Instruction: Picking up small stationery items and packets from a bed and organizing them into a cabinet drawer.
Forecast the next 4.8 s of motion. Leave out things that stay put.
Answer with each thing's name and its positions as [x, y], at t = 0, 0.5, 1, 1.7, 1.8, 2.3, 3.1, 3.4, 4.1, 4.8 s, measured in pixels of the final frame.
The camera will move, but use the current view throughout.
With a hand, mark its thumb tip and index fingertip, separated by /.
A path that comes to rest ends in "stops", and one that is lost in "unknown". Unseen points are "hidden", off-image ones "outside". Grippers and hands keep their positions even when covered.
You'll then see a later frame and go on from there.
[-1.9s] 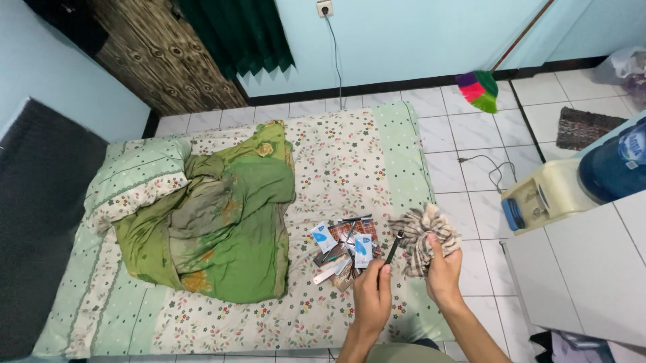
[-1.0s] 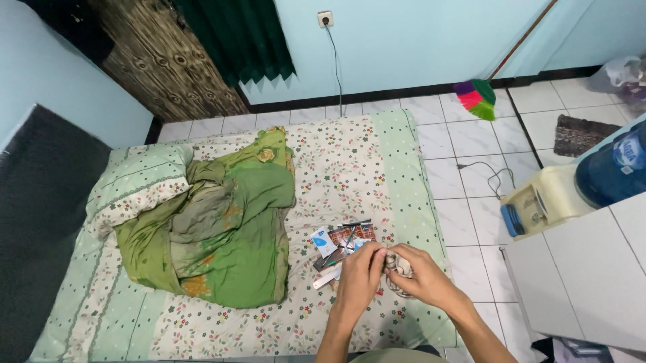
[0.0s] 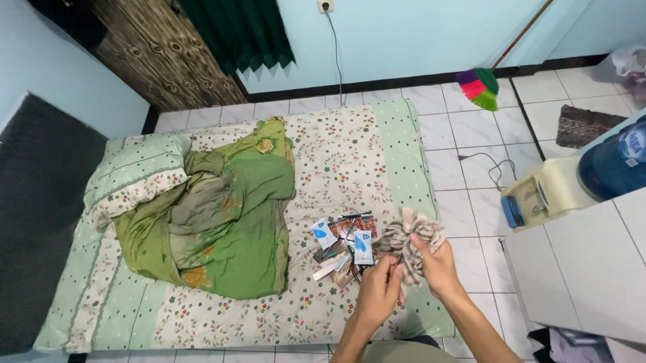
black pen: [394, 245] [405, 247] [401, 242] [385, 246] [382, 247] [379, 243] hidden hidden hidden [388, 255]
beige plaid cloth: [411, 242] [437, 218] [410, 248] [402, 256] [412, 243] [418, 238] [398, 239] stops
left hand: [399, 265]/[403, 274] [399, 263]/[403, 271] [398, 263]/[399, 269] [380, 242]/[382, 248] [367, 238]/[371, 244] [363, 245]/[367, 246] [387, 259]/[383, 273] [388, 262]/[386, 273] [391, 257]/[391, 264] [389, 259]/[386, 268]
right hand: [412, 235]/[407, 228] [449, 208]/[444, 199] [401, 244]/[394, 234] [386, 259]/[383, 246] [409, 235]/[408, 230] [442, 231]/[416, 218] [396, 244]/[391, 230] [397, 241]/[401, 219] stops

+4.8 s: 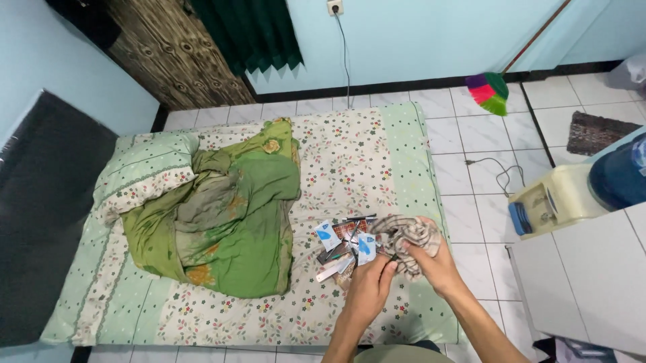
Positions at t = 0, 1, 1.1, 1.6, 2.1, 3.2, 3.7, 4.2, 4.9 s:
black pen: [393, 259] [400, 248] [398, 253] [394, 242] [401, 252] [393, 246] [393, 248] [394, 261] [399, 261]
beige plaid cloth: [406, 242] [398, 256] [411, 241] [421, 241] [445, 218] [453, 212] [454, 211] [407, 242] [413, 240]
left hand: [394, 262]/[390, 272] [388, 266]/[379, 279] [393, 263]/[383, 280] [384, 260]/[381, 276] [392, 270]/[390, 286] [385, 266]/[382, 283] [385, 267]/[383, 284] [394, 267]/[391, 281] [397, 269]/[393, 281]
right hand: [405, 244]/[411, 222] [395, 257]/[394, 239] [416, 233]/[416, 222] [417, 242]/[419, 221] [455, 215]/[460, 204] [456, 212]/[459, 198] [458, 208]/[467, 199] [407, 242]/[414, 226] [414, 236]/[416, 227]

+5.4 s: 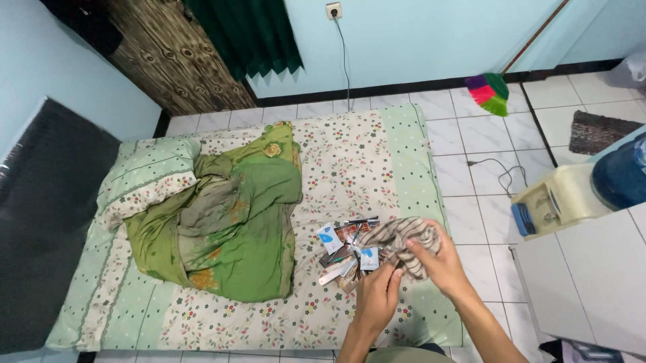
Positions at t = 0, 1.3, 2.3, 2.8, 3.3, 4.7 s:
black pen: [399, 264] [344, 236] [386, 239] [404, 255] [400, 261] [397, 256]
beige plaid cloth: [406, 242] [406, 273] [436, 230] [443, 218] [442, 221] [405, 232]
left hand: [398, 271]/[395, 285] [321, 232]/[329, 238] [382, 260]/[385, 260] [395, 272]/[398, 275] [394, 279]/[397, 281] [399, 257]/[403, 254]
right hand: [407, 242]/[409, 227] [412, 283]/[400, 264] [443, 229]/[446, 213] [456, 212]/[461, 203] [450, 215]/[452, 205] [410, 232]/[415, 216]

